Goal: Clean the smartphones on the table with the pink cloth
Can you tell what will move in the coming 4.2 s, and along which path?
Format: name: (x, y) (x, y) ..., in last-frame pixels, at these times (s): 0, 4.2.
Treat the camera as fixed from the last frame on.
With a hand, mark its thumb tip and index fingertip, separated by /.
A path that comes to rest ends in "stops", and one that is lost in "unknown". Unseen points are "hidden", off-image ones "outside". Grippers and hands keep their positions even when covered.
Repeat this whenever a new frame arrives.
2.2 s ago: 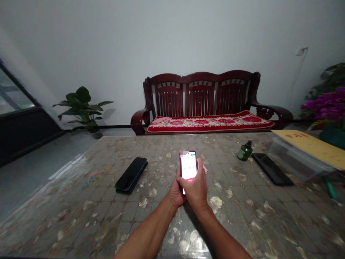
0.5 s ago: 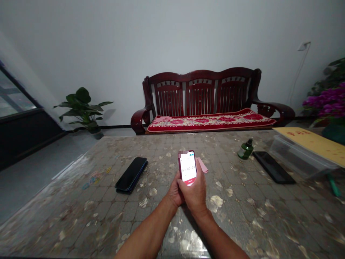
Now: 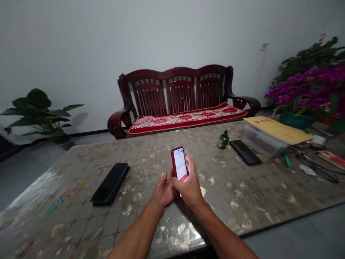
left hand: (167, 173)/(180, 167) (109, 186)/(92, 180)

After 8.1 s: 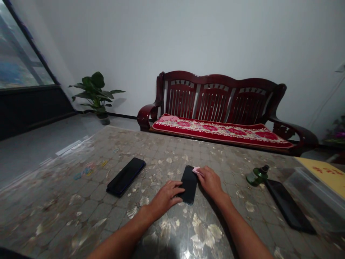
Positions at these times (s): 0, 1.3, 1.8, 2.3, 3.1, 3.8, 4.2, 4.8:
pink cloth: (197, 171) (187, 174) (191, 167) (191, 165) (189, 164) (186, 170) (187, 169) (187, 167)
right hand: (199, 173)/(195, 171) (192, 178)/(189, 179) (195, 167)/(192, 167) (195, 167)/(191, 166) (193, 167)/(188, 167) (191, 172)/(186, 173) (191, 170)/(187, 171) (190, 168)/(187, 169)

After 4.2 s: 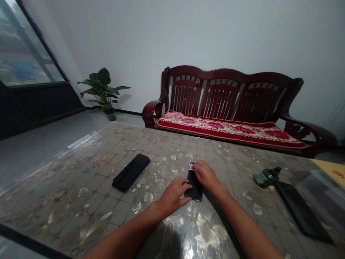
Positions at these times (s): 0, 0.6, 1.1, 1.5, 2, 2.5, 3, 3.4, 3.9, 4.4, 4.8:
pink cloth: (192, 167) (192, 165) (193, 172) (195, 174) (197, 175) (198, 175) (197, 171) (196, 168) (197, 169) (204, 167) (200, 174)
left hand: (189, 199)/(192, 189) (189, 198)/(193, 188) (189, 198)/(193, 188) (189, 198)/(193, 189) (189, 198)/(193, 188) (190, 199)/(193, 188) (189, 198)/(193, 189) (189, 199)/(192, 188) (189, 198)/(192, 188) (193, 177)/(193, 170) (198, 169)/(201, 166)
right hand: (196, 168)/(191, 169) (195, 167)/(191, 167) (198, 173)/(193, 173) (200, 175)/(196, 176) (202, 177)/(197, 178) (202, 178)/(198, 179) (201, 175)/(196, 176) (201, 172)/(196, 172) (197, 170)/(194, 170) (206, 166)/(203, 160) (213, 174)/(208, 165)

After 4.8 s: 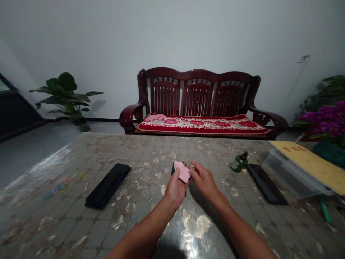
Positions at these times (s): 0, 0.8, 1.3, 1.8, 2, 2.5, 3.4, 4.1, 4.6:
pink cloth: (182, 172) (174, 170) (170, 170) (169, 170) (169, 171) (172, 171) (174, 172) stops
green spray bottle: (239, 163) (237, 164) (204, 171) (201, 173) (198, 179) (196, 186) (190, 190) (189, 191) (191, 188)
left hand: (180, 168)/(183, 165) (170, 165)/(172, 160) (166, 163)/(166, 157) (169, 165)/(168, 157) (170, 165)/(168, 156) (172, 161)/(172, 156) (173, 162)/(173, 157) stops
right hand: (192, 170)/(189, 162) (232, 162)/(238, 157) (199, 175)/(201, 162) (206, 160)/(198, 163) (206, 157)/(196, 167) (202, 161)/(193, 169) (186, 171)/(185, 173) (184, 173)/(185, 175) (187, 170)/(188, 172)

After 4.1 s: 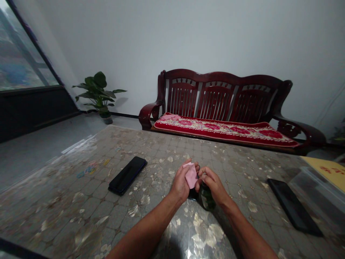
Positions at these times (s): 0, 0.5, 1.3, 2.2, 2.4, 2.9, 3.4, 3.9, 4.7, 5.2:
pink cloth: (190, 175) (190, 174) (190, 175) (182, 171) (181, 172) (181, 172) (183, 174) (188, 181) (198, 171) (197, 172)
green spray bottle: (206, 194) (209, 192) (209, 191) (275, 191) (278, 195) (276, 191) stops
left hand: (190, 164)/(190, 159) (190, 164)/(189, 159) (191, 164)/(189, 159) (182, 161)/(180, 156) (179, 162)/(179, 157) (178, 163)/(178, 158) (181, 163)/(180, 159) (186, 168)/(190, 166) (189, 201)/(191, 188) (186, 199)/(191, 190)
right hand: (201, 175)/(200, 178) (204, 173)/(204, 175) (205, 173)/(204, 174) (288, 176)/(272, 175) (299, 182)/(280, 180) (295, 179)/(278, 177) unknown

